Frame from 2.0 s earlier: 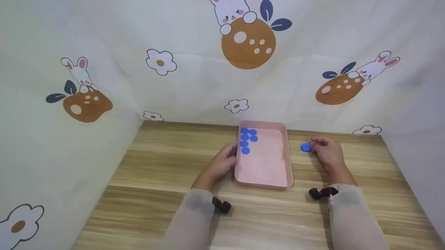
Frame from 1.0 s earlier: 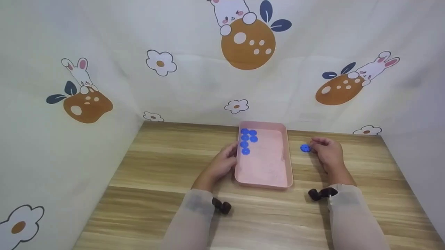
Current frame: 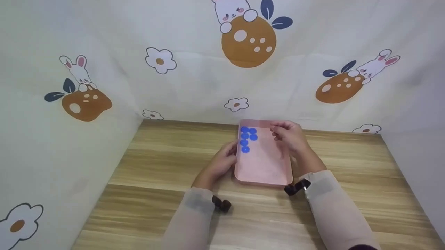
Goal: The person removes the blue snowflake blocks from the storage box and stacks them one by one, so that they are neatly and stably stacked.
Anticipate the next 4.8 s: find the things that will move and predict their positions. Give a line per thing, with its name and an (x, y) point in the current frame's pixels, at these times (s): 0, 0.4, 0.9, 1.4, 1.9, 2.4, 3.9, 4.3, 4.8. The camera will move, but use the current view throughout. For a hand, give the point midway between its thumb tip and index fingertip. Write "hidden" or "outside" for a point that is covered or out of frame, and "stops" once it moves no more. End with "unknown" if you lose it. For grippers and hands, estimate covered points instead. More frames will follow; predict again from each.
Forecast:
blue snowflake block: (253, 137) (253, 137) (253, 137) (253, 137) (252, 136) (253, 137) (280, 128) (301, 135) (309, 140)
right hand: (268, 128) (256, 123) (253, 128) (252, 134) (251, 138) (250, 139) (281, 126) (302, 132) (310, 138)

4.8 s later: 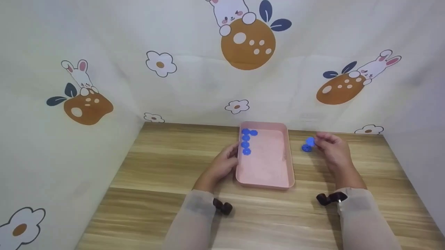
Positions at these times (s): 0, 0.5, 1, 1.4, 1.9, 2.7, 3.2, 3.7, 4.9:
right hand: (312, 140) (311, 144) (309, 145) (309, 145) (309, 145) (300, 138) (281, 140) (263, 132) (252, 130)

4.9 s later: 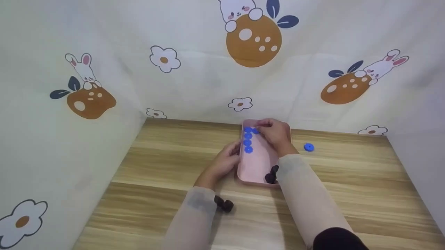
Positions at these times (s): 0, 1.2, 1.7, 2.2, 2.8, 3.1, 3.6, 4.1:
blue snowflake block: (256, 131) (257, 131) (257, 130) (258, 120) (286, 123) (300, 130) (311, 136) (311, 144)
right hand: (255, 128) (255, 133) (258, 128) (260, 118) (288, 122) (301, 129) (313, 137) (314, 142)

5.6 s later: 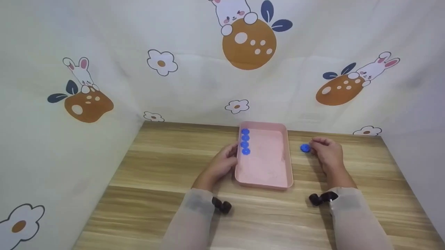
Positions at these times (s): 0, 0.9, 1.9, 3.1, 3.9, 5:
right hand: (308, 143) (284, 135) (254, 128) (244, 151) (243, 154) (244, 144)

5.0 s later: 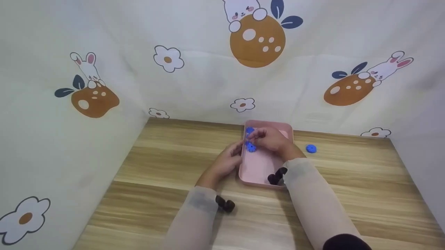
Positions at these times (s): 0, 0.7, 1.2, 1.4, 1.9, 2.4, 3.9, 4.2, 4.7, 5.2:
blue snowflake block: (252, 148) (262, 132) (297, 136) (307, 139) (315, 145) (314, 146) stops
right hand: (248, 143) (262, 127) (298, 131) (306, 135) (316, 141) (315, 144) (316, 143) (308, 137) (282, 129) (261, 124)

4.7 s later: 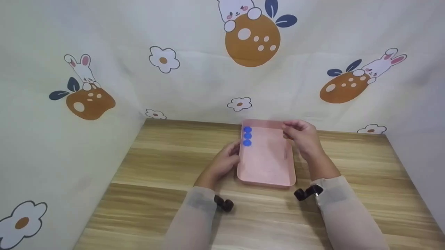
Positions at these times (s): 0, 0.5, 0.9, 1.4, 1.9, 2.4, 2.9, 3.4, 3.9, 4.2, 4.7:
blue snowflake block: (247, 142) (247, 142) (247, 142) (247, 142) (247, 143) (246, 144) (246, 144) (247, 141) (248, 125) (260, 117) (296, 127)
right hand: (279, 128) (258, 122) (252, 127) (248, 137) (246, 143) (244, 146) (245, 146) (246, 139) (249, 125) (261, 117) (296, 127)

